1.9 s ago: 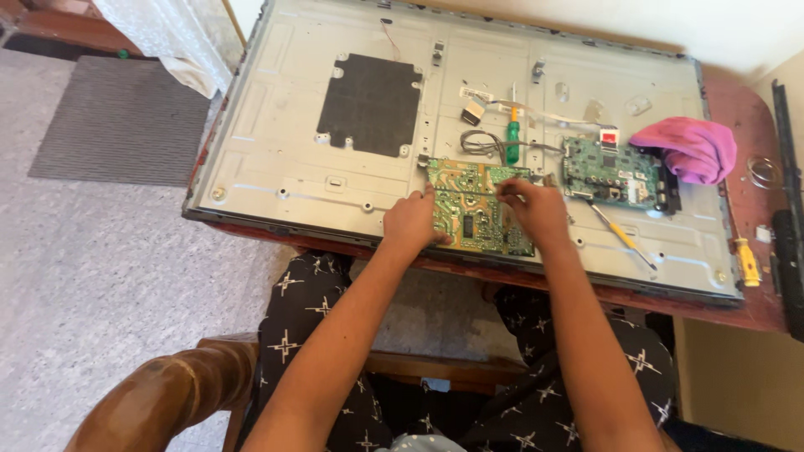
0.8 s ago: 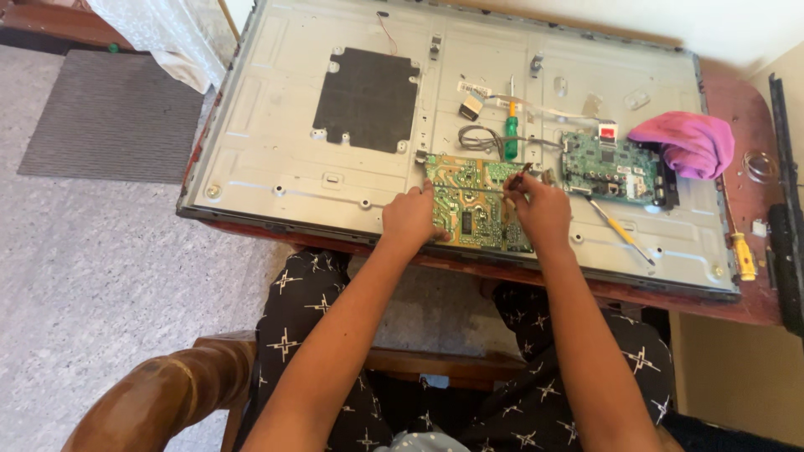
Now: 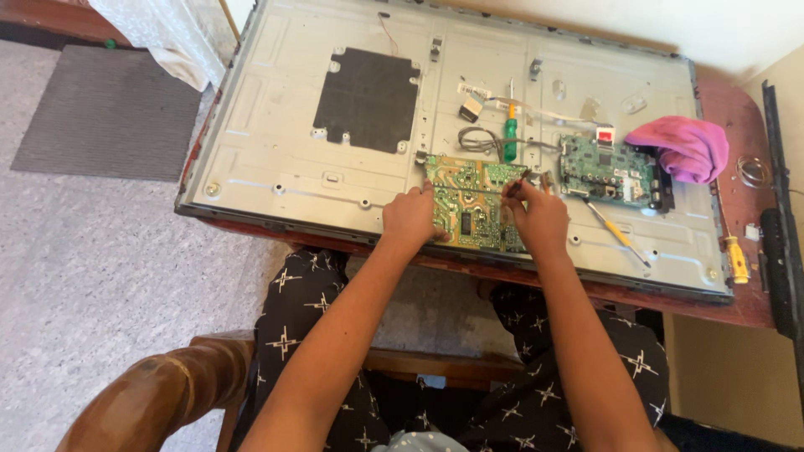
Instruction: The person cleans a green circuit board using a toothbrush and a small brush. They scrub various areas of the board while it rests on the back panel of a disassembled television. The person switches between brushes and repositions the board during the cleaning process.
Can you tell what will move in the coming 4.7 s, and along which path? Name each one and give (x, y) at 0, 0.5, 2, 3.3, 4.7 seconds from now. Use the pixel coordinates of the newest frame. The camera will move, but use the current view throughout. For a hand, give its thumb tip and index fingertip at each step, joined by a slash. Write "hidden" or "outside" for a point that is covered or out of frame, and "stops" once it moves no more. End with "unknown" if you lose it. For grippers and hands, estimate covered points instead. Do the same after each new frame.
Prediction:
small dark red brush: (516, 187) (514, 189) (510, 182) (498, 188) (534, 200)
green and tan circuit board: (477, 205) (478, 204) (478, 203) (468, 194) (507, 203)
left hand: (446, 243)/(425, 181) (448, 244)/(424, 180) (449, 244)/(425, 182) (436, 235)/(411, 187) (474, 243)/(449, 181)
right hand: (505, 199)/(510, 193) (498, 198)/(503, 193) (499, 193)/(503, 188) (490, 193)/(489, 185) (529, 216)/(531, 209)

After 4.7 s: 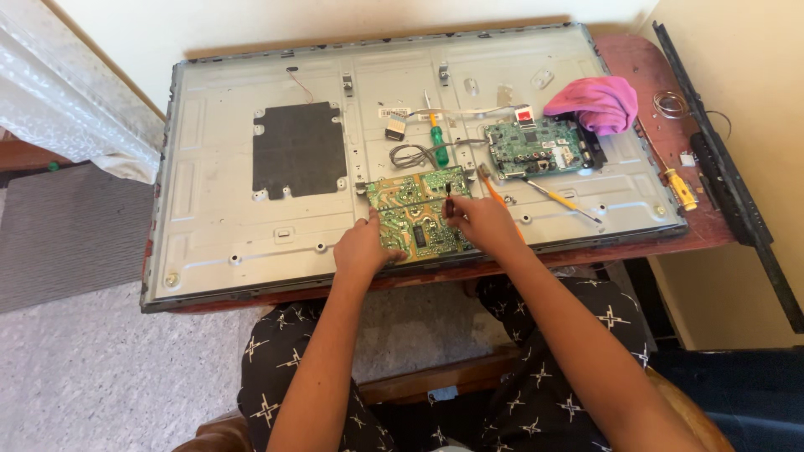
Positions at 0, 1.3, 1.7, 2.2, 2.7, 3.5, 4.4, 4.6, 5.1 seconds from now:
orange toothbrush: (501, 205) (501, 205) (501, 205) (502, 208) (520, 184) (493, 201) (475, 235) (486, 212) (472, 214)
small dark red brush: (448, 205) (474, 173) (411, 216) (374, 191) (373, 193) (376, 196) stops
left hand: (408, 261)/(369, 208) (408, 260)/(369, 206) (426, 224)/(423, 209) (390, 187)/(390, 187) (388, 188)/(388, 190) (392, 192)/(391, 191) stops
right hand: (448, 221)/(449, 214) (466, 193)/(466, 182) (417, 238)/(414, 228) (502, 216)/(506, 189) (533, 197)/(522, 177) (522, 205)/(501, 196) (502, 236)/(477, 229) (506, 219)/(483, 207) (502, 229)/(473, 212)

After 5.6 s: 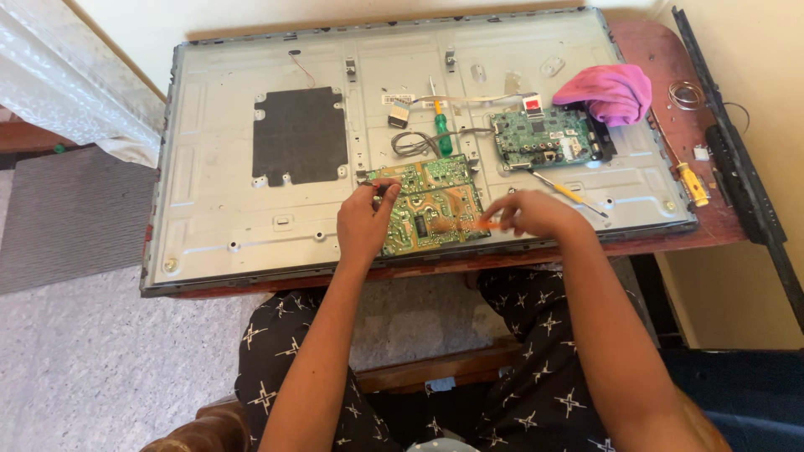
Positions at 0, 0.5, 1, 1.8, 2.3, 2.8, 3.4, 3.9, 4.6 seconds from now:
orange toothbrush: (484, 225) (485, 223) (529, 187) (441, 206) stops
small dark red brush: (381, 188) (381, 188) (380, 188) (416, 207) (457, 177) (450, 164) (444, 178) (441, 171) (435, 172)
left hand: (397, 186)/(395, 185) (398, 186)/(395, 185) (397, 185)/(395, 185) (429, 218)/(415, 209) (407, 247)/(376, 199) (409, 260)/(377, 203) stops
right hand: (511, 228)/(486, 220) (516, 225)/(490, 218) (547, 197)/(538, 178) (425, 229)/(423, 215) (448, 192)/(445, 181) (442, 185)/(440, 179) (437, 187)/(434, 180) (435, 183)/(438, 172) (433, 184)/(433, 172)

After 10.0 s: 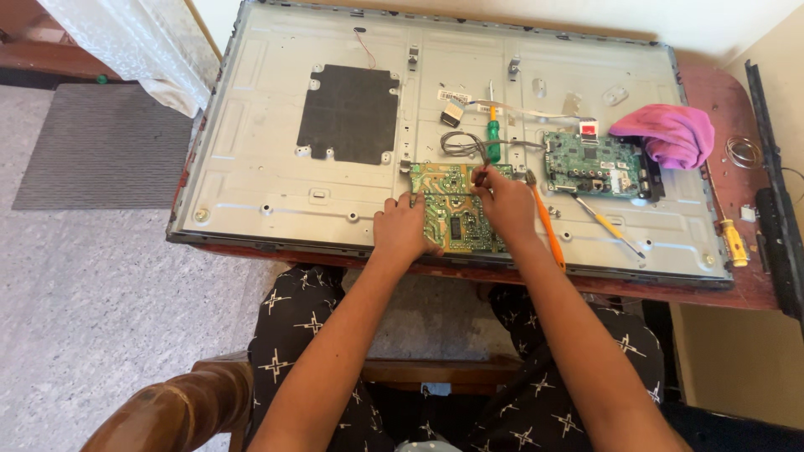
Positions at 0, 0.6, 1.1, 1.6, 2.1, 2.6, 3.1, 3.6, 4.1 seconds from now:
small dark red brush: (481, 176) (476, 176) (473, 179) (482, 177) (457, 196) (449, 201) (447, 198) (448, 197) (440, 205)
right hand: (473, 188)/(478, 179) (472, 188)/(475, 177) (473, 190)/(474, 178) (476, 187)/(479, 180) (451, 209)/(455, 198) (448, 214)/(449, 201) (448, 217)/(449, 202) (448, 210)/(450, 198) (446, 215)/(443, 202)

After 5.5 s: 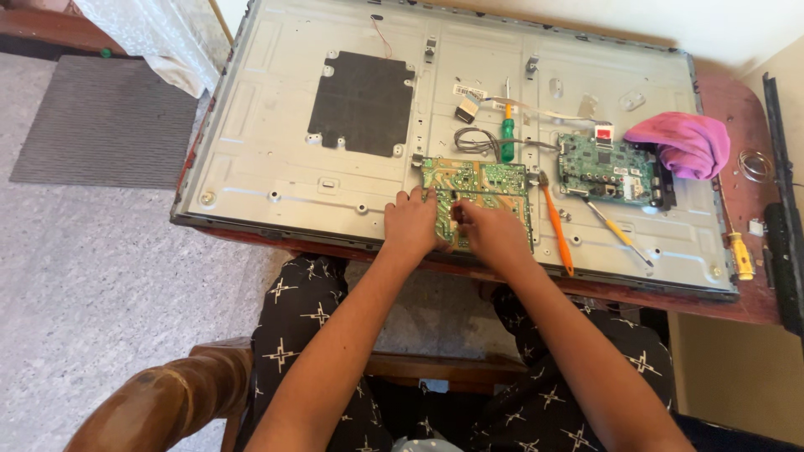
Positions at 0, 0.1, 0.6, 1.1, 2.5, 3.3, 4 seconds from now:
small dark red brush: (456, 211) (468, 200) (460, 212) (459, 205) (454, 210) (457, 213) (464, 182)
left hand: (446, 253)/(429, 188) (446, 253)/(429, 188) (445, 254)/(428, 188) (444, 253)/(428, 189) (444, 253)/(429, 187) (443, 253)/(427, 187) (479, 192)/(479, 193)
right hand: (460, 227)/(459, 211) (463, 221)/(464, 207) (460, 226)/(461, 210) (460, 218)/(463, 206) (460, 227)/(457, 211) (459, 228)/(457, 210) (517, 215)/(515, 205)

